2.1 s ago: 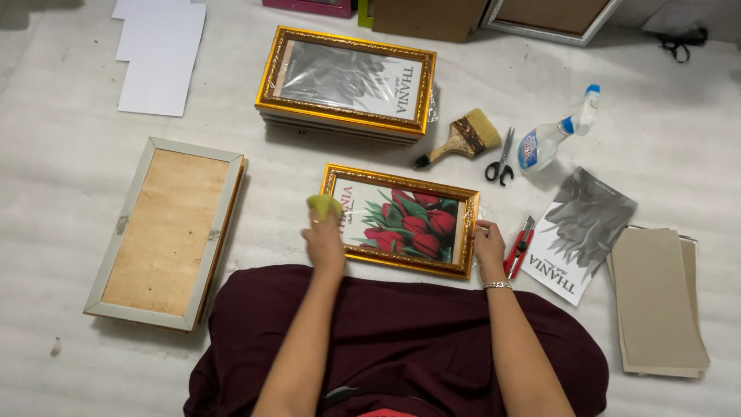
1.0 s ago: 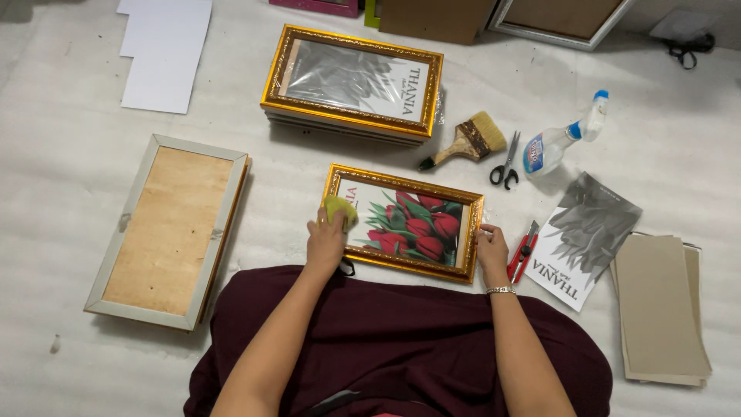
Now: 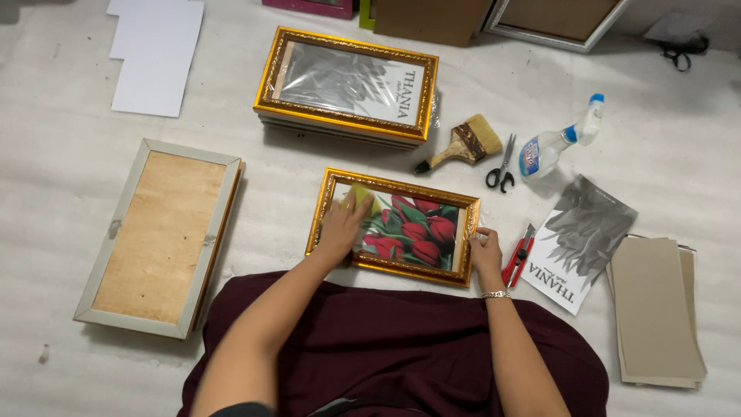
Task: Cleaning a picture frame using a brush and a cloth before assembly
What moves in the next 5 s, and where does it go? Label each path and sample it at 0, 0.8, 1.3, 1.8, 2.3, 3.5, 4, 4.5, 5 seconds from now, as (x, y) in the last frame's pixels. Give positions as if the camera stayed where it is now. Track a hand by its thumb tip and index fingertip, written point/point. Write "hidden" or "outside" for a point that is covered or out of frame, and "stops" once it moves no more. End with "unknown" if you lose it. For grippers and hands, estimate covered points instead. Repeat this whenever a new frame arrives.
yellow-green cloth: (364, 200) (404, 215) (429, 252) (451, 205) (454, 237) (441, 226) (449, 236) (442, 229) (371, 202)
left hand: (354, 214)/(370, 193) (396, 225)/(412, 213) (420, 260)/(434, 254) (445, 220)/(461, 207) (441, 249)/(459, 237) (440, 241)/(447, 222) (372, 251)/(365, 225) (321, 231)/(311, 211) (314, 214)/(316, 218)
right hand: (469, 237)/(475, 232) (468, 236)/(475, 230) (467, 237)/(474, 231) (478, 233)/(486, 231) (486, 234)/(493, 230) (480, 235)/(480, 232) (428, 253)/(445, 225) (440, 257)/(436, 228) (356, 225)/(359, 201)

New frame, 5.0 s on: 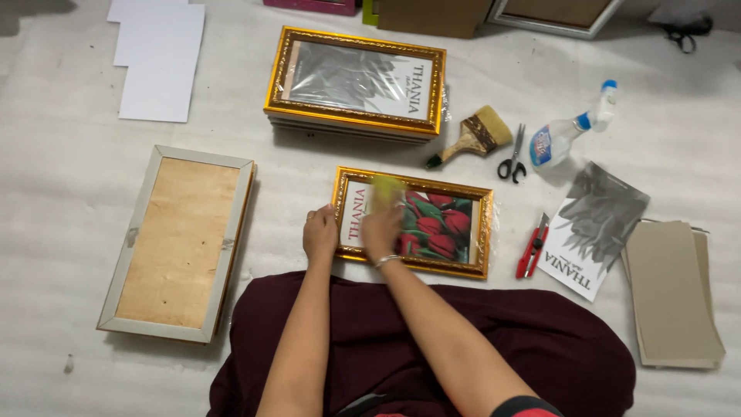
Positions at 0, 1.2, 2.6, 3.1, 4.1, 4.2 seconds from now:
gold picture frame with red tulip print: (412, 222) (409, 223) (416, 210) (423, 194) (411, 223) (414, 221)
yellow-green cloth: (387, 193) (434, 218) (525, 215) stops
left hand: (331, 208)/(331, 212) (337, 218)/(330, 209) (328, 200)/(327, 191) (328, 184)/(329, 170) (334, 213)/(320, 208) (337, 209)/(308, 204)
right hand: (371, 217)/(374, 194) (439, 241)/(422, 222) (503, 214)/(508, 206) (512, 211)/(520, 194) (488, 228)/(494, 221) (469, 213)/(471, 204)

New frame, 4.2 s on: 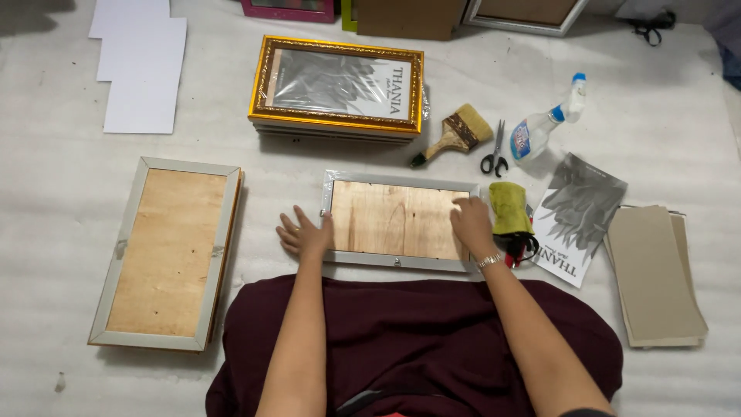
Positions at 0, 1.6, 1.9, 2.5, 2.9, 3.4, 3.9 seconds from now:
wide wooden paintbrush: (457, 133) (495, 237) (486, 187) (495, 179) (489, 248) (382, 243) (357, 225)
left hand: (325, 214)/(295, 210) (342, 223)/(292, 206) (341, 222)/(292, 206) (342, 222)/(293, 207) (327, 214)/(293, 211) (310, 210)/(295, 210) (309, 210)/(295, 210)
right hand: (454, 211)/(455, 202) (472, 235)/(479, 226) (473, 188)/(484, 175) (489, 176)/(487, 160) (471, 261)/(469, 244) (373, 252)/(368, 237) (340, 227)/(346, 218)

